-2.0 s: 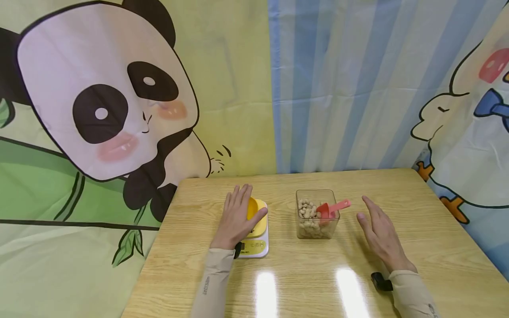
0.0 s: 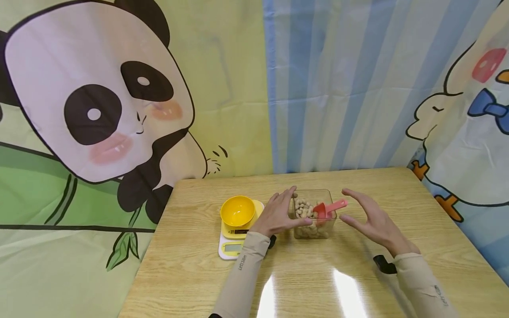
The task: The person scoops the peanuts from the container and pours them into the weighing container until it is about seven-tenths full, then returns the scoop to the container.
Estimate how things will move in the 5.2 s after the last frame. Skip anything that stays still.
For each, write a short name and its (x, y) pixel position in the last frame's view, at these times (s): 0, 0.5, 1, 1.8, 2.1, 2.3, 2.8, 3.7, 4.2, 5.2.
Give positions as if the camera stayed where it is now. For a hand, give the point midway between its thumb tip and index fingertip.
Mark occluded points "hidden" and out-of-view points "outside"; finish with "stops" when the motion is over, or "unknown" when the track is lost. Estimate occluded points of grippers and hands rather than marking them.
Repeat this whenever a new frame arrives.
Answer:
left hand: (302, 203) (302, 203) (302, 203) (302, 203) (303, 204) (303, 204) (303, 204) (303, 204) (302, 203) (290, 198)
right hand: (342, 205) (335, 205) (334, 211) (332, 205) (333, 205) (334, 205) (333, 204) (338, 207) (342, 207) (344, 203)

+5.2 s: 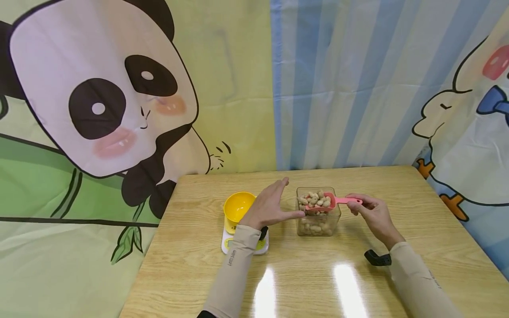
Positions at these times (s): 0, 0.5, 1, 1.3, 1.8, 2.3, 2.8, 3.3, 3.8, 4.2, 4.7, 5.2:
pink plastic scoop: (334, 201) (334, 196) (330, 192) (325, 188) (309, 180) (287, 179) (269, 185) (261, 192) (261, 195) (264, 194) (283, 188) (312, 188)
large scoopful of peanuts: (317, 200) (318, 195) (315, 191) (310, 187) (294, 179) (271, 179) (256, 187) (250, 195) (240, 211) stops
left hand: (294, 195) (267, 191) (243, 197) unknown
right hand: (349, 201) (348, 197) (345, 194) (339, 189) (324, 180) (300, 177) (282, 181) (270, 188) (267, 192) (271, 190) (294, 185) (326, 186)

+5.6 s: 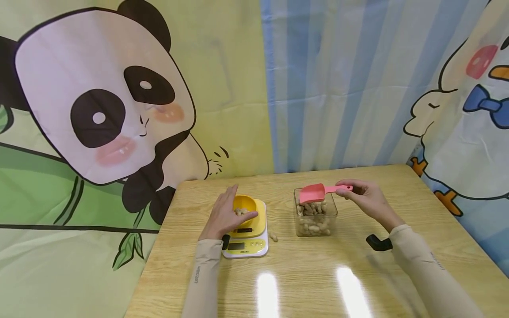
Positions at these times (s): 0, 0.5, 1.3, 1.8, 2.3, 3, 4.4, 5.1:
pink plastic scoop: (323, 191) (327, 193) (327, 195) (328, 195) (327, 196) (329, 200) (322, 202) (319, 204)
left hand: (244, 199) (265, 192) (295, 198) (300, 201) stops
right hand: (338, 188) (340, 191) (339, 192) (336, 194) (332, 195) (335, 197) (332, 200) (332, 202)

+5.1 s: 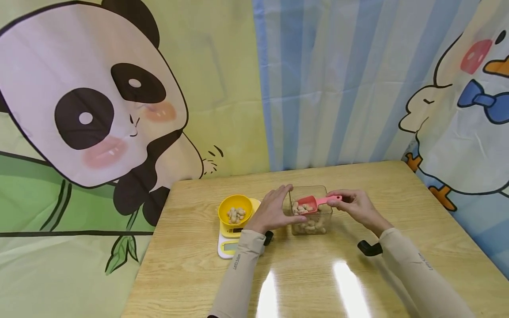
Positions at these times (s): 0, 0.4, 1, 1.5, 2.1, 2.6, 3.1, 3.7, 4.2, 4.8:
pink plastic scoop: (316, 202) (317, 202) (320, 200) (322, 192) (322, 190) (320, 187) (317, 184) (303, 180) (286, 181) (268, 185)
small scoopful of peanuts: (302, 208) (302, 206) (303, 202) (306, 196) (304, 192) (303, 190) (299, 187) (286, 184) (269, 186) (254, 190)
right hand: (328, 200) (330, 200) (334, 198) (336, 192) (336, 189) (335, 187) (330, 184) (316, 179) (298, 179) (280, 182)

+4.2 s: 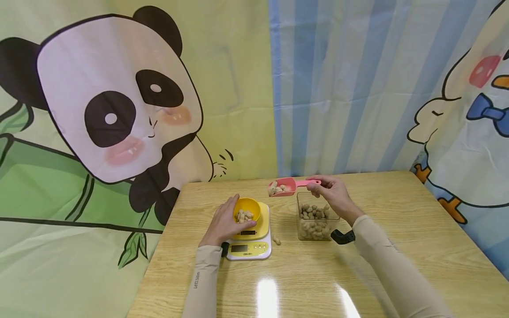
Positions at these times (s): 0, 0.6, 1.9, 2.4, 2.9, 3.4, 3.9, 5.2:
pink plastic scoop: (294, 185) (277, 188) (264, 196) (273, 195) (296, 193) (323, 193) (329, 196) (331, 200)
small scoopful of peanuts: (278, 189) (263, 193) (248, 212) stops
left hand: (244, 209) (244, 209) (244, 209) (244, 209) (244, 209) (247, 206) (259, 201) (300, 205)
right hand: (306, 183) (288, 186) (268, 193) (281, 192) (309, 190) (338, 191) (345, 194) (345, 196)

